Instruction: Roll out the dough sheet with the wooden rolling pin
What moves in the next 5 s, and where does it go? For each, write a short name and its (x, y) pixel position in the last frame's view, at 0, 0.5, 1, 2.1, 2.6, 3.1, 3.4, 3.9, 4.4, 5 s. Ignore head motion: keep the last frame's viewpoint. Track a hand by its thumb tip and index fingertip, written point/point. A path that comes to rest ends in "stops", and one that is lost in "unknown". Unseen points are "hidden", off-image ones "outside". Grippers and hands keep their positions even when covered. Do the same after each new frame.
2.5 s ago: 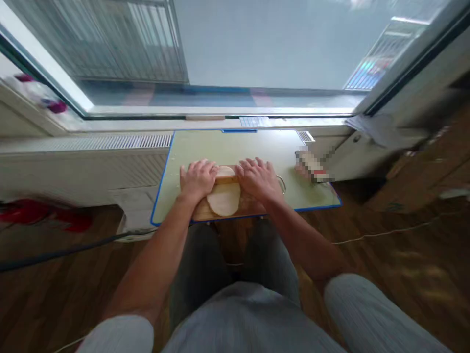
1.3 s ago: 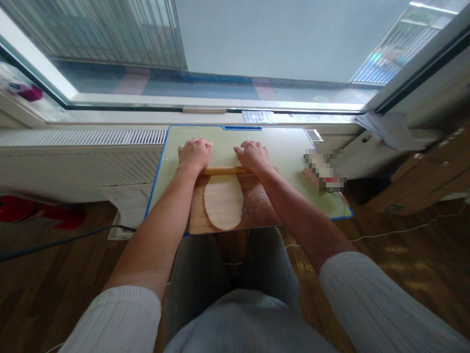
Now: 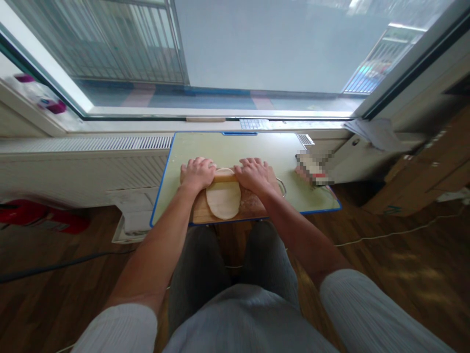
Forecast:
wooden rolling pin: (225, 177) (226, 180) (227, 183) (227, 191) (227, 196) (227, 200) (228, 197) (228, 192) (227, 185) (228, 193)
left hand: (214, 165)/(213, 164) (213, 168)/(213, 168) (213, 174)/(214, 167) (214, 191)/(213, 181) (215, 203)/(211, 187) (214, 214)/(212, 195) (215, 206)/(212, 189) (215, 193)/(213, 180) (216, 178)/(215, 170) (214, 196)/(212, 181)
right hand: (238, 167)/(240, 164) (237, 171)/(238, 172) (238, 174)/(241, 176) (241, 195)/(247, 179) (241, 206)/(248, 187) (241, 219)/(250, 197) (239, 212)/(249, 190) (238, 200)/(247, 181) (236, 182)/(244, 171) (240, 201)/(246, 183)

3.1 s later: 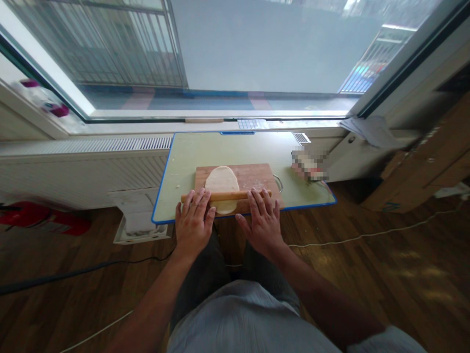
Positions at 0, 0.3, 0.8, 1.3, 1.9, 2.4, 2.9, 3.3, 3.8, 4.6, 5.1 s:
wooden rolling pin: (225, 196) (226, 193) (226, 189) (226, 182) (226, 189) (226, 195) (225, 196) (225, 193) (225, 189) (224, 182) (224, 189)
left hand: (213, 209)/(210, 191) (214, 202)/(211, 186) (214, 190)/(211, 177) (214, 175)/(213, 168) (213, 192)/(211, 178) (211, 209)/(209, 192) (212, 205)/(211, 193) (212, 198)/(212, 188) (211, 191)/(211, 180) (211, 175)/(212, 170) (211, 189)/(211, 179)
right hand: (239, 214)/(247, 193) (237, 207)/(246, 186) (236, 196)/(244, 178) (234, 178)/(241, 168) (238, 197)/(244, 180) (239, 214)/(246, 192) (235, 215)/(243, 193) (232, 207)/(242, 186) (231, 196)/(241, 177) (231, 177)/(238, 167) (230, 197)/(241, 177)

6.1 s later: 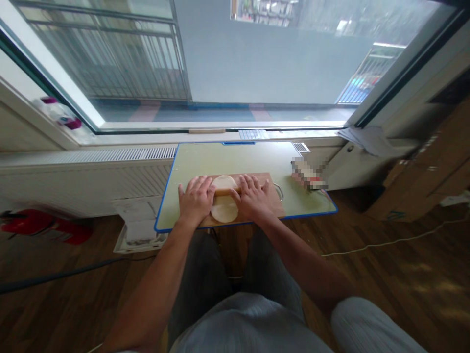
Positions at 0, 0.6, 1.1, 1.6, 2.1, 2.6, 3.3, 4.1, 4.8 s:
wooden rolling pin: (225, 192) (224, 185) (225, 191) (225, 201) (226, 205) (226, 209) (227, 208) stops
left hand: (213, 186)/(214, 179) (212, 174)/(213, 173) (213, 184)/(213, 179) (212, 207)/(211, 193) (210, 211)/(212, 202) (212, 217)/(212, 204) (212, 214)/(213, 201) (214, 199)/(215, 189) (214, 209)/(212, 195)
right hand: (231, 189)/(240, 176) (229, 176)/(236, 175) (231, 189)/(239, 178) (233, 215)/(243, 194) (239, 213)/(243, 200) (237, 221)/(244, 202) (237, 219)/(244, 199) (236, 205)/(243, 189) (234, 221)/(240, 200)

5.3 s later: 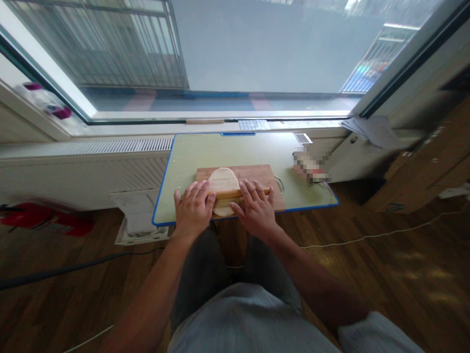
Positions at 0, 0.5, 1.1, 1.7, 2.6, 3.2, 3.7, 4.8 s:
wooden rolling pin: (226, 194) (225, 188) (225, 186) (226, 193) (226, 184) (224, 175) (224, 174) (226, 185)
left hand: (213, 194)/(211, 180) (213, 182)/(212, 175) (213, 176)/(213, 170) (211, 196)/(207, 179) (211, 177)/(211, 171) (209, 163)/(209, 162) (208, 160)/(209, 161) (210, 182)/(209, 174)
right hand: (232, 202)/(238, 183) (230, 188)/(238, 173) (230, 186)/(239, 171) (237, 207)/(241, 186) (233, 188)/(240, 172) (233, 165)/(236, 165) (232, 162)/(235, 162) (238, 185)/(243, 172)

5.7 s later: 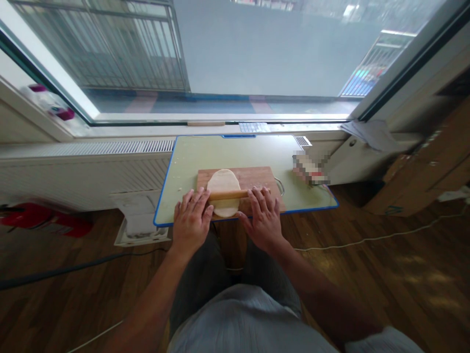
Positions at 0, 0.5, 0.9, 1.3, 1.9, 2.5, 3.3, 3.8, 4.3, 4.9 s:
wooden rolling pin: (226, 195) (225, 194) (223, 192) (225, 196) (226, 202) (227, 208) (226, 206) (226, 200) (226, 195) (227, 206)
left hand: (211, 208)/(211, 191) (199, 175)/(199, 170) (203, 172)/(203, 171) (204, 182)/(204, 177) (203, 193)/(204, 186) (202, 206)/(204, 195) (201, 201)/(203, 191) (203, 188)/(204, 181) (204, 182)/(206, 176) (203, 202)/(203, 190)
right hand: (239, 213)/(246, 192) (246, 181)/(247, 177) (242, 177)/(244, 171) (245, 186)/(249, 179) (249, 199)/(253, 187) (252, 215)/(256, 198) (251, 210)/(255, 194) (250, 195)/(252, 186) (248, 186)/(250, 179) (251, 211)/(254, 196)

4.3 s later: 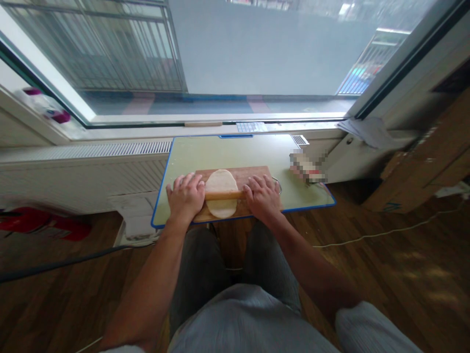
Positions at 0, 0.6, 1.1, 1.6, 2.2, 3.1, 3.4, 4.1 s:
wooden rolling pin: (224, 195) (225, 206) (226, 212) (226, 209) (224, 199) (225, 197) (225, 197) (224, 189)
left hand: (202, 182)/(203, 177) (200, 203)/(201, 191) (199, 217)/(201, 205) (201, 212)/(199, 198) (202, 191)/(200, 183) (212, 197)/(205, 182) (213, 199)/(207, 183) (213, 184)/(211, 176)
right hand: (246, 186)/(247, 179) (249, 211)/(251, 195) (252, 224)/(254, 206) (250, 218)/(253, 200) (244, 190)/(248, 181) (241, 194)/(244, 183) (240, 207)/(242, 189) (235, 187)/(238, 176)

